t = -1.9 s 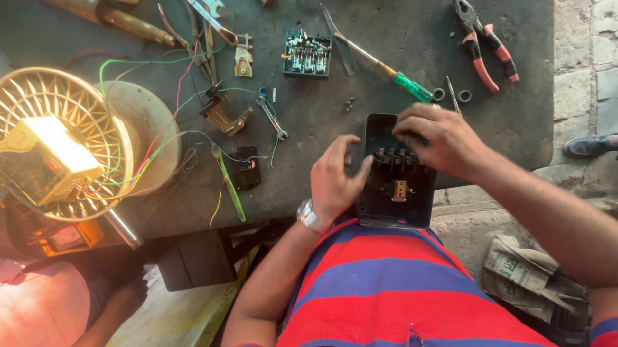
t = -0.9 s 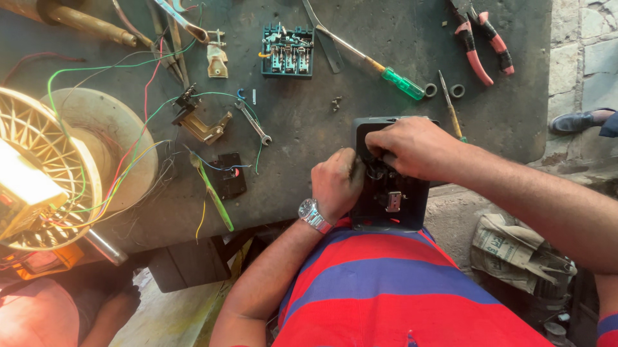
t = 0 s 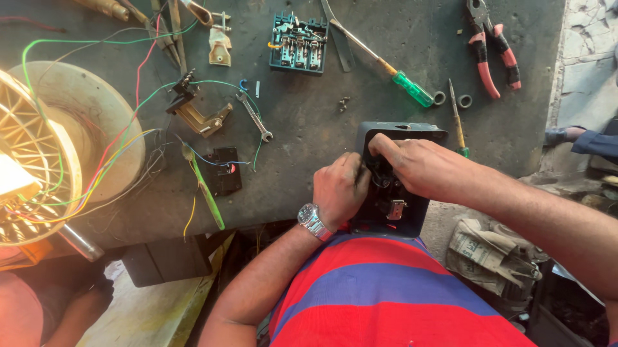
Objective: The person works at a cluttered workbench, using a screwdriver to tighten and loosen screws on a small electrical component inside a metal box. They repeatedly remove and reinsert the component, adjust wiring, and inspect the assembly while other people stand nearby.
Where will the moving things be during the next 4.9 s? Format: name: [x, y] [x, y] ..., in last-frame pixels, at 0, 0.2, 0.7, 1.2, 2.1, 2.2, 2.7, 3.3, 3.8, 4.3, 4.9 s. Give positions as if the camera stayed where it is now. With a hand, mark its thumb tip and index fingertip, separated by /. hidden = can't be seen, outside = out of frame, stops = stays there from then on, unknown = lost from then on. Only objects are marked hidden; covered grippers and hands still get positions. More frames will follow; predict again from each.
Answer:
dark metal electrical box: [397, 180] [397, 180] [397, 180] [396, 179] [398, 170] [399, 166] [402, 164] [405, 162] [399, 174] [410, 184] [405, 178]
left hand: [367, 168]/[359, 168] [366, 166]/[358, 169] [367, 167]/[359, 171] [367, 168]/[359, 171] [363, 167]/[352, 177] [362, 170]/[350, 181] [323, 145]/[335, 143] [367, 169]/[398, 153] [376, 159]/[393, 155] [408, 161]/[423, 148] [406, 139]/[404, 135]
right hand: [392, 166]/[379, 153] [391, 168]/[379, 155] [394, 174]/[384, 158] [392, 173]/[385, 156] [451, 147]/[453, 129] [446, 148]/[447, 124] [432, 165]/[440, 138] [432, 162]/[442, 136] [432, 151]/[439, 122] stops

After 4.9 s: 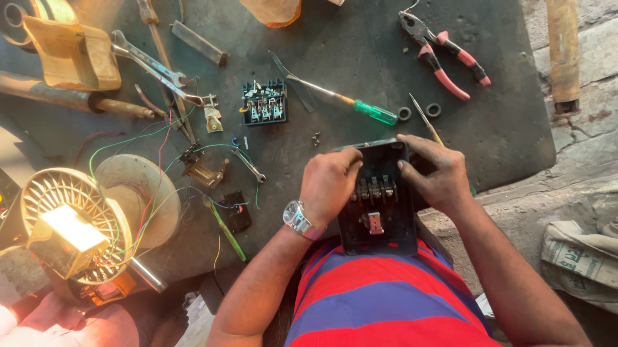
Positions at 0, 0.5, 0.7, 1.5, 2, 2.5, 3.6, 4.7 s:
dark metal electrical box: [375, 198] [374, 188] [373, 187] [374, 191] [374, 191] [373, 190] [379, 190] [387, 196]
short green-handled screwdriver: [436, 136] [436, 136] [436, 136] [436, 136] [436, 136] [436, 136] [461, 181] [396, 259]
right hand: [400, 164]/[402, 136] [400, 163]/[402, 136] [400, 163]/[402, 136] [400, 164]/[402, 138] [400, 164]/[401, 138] [400, 162]/[402, 135] [466, 205]/[474, 192] [394, 278]/[401, 268]

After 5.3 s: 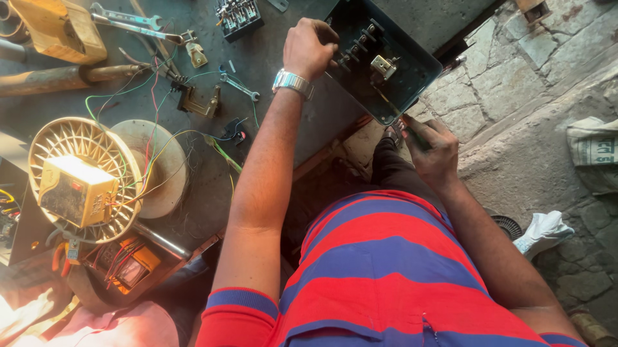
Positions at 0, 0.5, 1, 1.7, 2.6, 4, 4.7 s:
right hand: [405, 132]/[406, 114] [403, 132]/[408, 116] [408, 128]/[420, 119] [412, 128]/[426, 117] [405, 129]/[422, 114] [412, 125]/[422, 112] [415, 121]/[421, 112]

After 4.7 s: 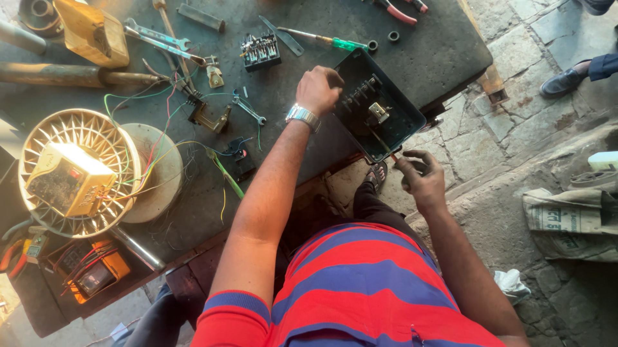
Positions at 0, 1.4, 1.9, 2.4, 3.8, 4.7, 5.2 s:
dark metal electrical box: [374, 106] [373, 104] [368, 103] [363, 107] [355, 109] [370, 109] [365, 112]
left hand: [340, 86]/[344, 81] [351, 77]/[346, 75] [368, 80]/[364, 80] [367, 79]/[365, 79] [374, 76]/[355, 83] [364, 22]/[341, 26] [378, 58]/[366, 63]
right hand: [400, 163]/[405, 156] [395, 165]/[400, 155] [395, 165]/[397, 153] [396, 163]/[391, 158] [392, 163]/[388, 153] [397, 165]/[390, 159] [414, 183]/[410, 172]

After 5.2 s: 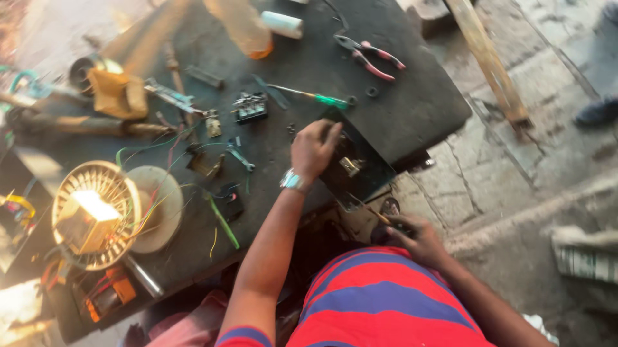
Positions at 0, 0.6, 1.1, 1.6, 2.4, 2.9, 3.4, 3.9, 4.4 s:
short green-handled screwdriver: [379, 216] [401, 207] [386, 191] [382, 189] [380, 190] [382, 191] [382, 194] [383, 192] [384, 189]
left hand: [342, 122]/[336, 123] [343, 125]/[344, 126] [346, 129]/[349, 131] stops
right hand: [393, 232]/[391, 220] [406, 227]/[406, 213] [397, 210]/[391, 189] [392, 203]/[387, 186] [390, 205]/[384, 188] [388, 203]/[389, 191] [389, 206]/[395, 196] [386, 203]/[390, 193] [387, 202]/[389, 190]

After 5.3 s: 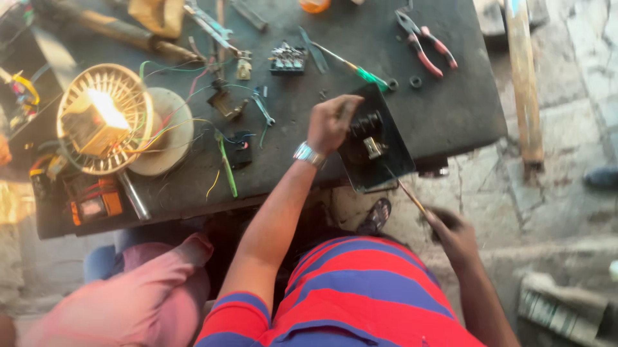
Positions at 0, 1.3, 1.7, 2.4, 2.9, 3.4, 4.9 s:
short green-handled screwdriver: [417, 204] [392, 75] [388, 73] [405, 71] [385, 73] stops
black switch block with metal contacts: [288, 60] [288, 60] [288, 60] [288, 60] [288, 60] [311, 88] [199, 187]
left hand: [351, 101]/[355, 98] [291, 113]/[286, 113] [289, 105]/[283, 112] [259, 81]/[233, 63] [311, 58]/[268, 27] [334, 87]/[281, 84] [162, 181]/[190, 161]
right hand: [431, 218]/[427, 211] [408, 104]/[407, 92] [407, 95]/[405, 84] [423, 85]/[436, 93] [429, 98]/[437, 110] [348, 91]/[340, 84] [226, 165]/[218, 142]

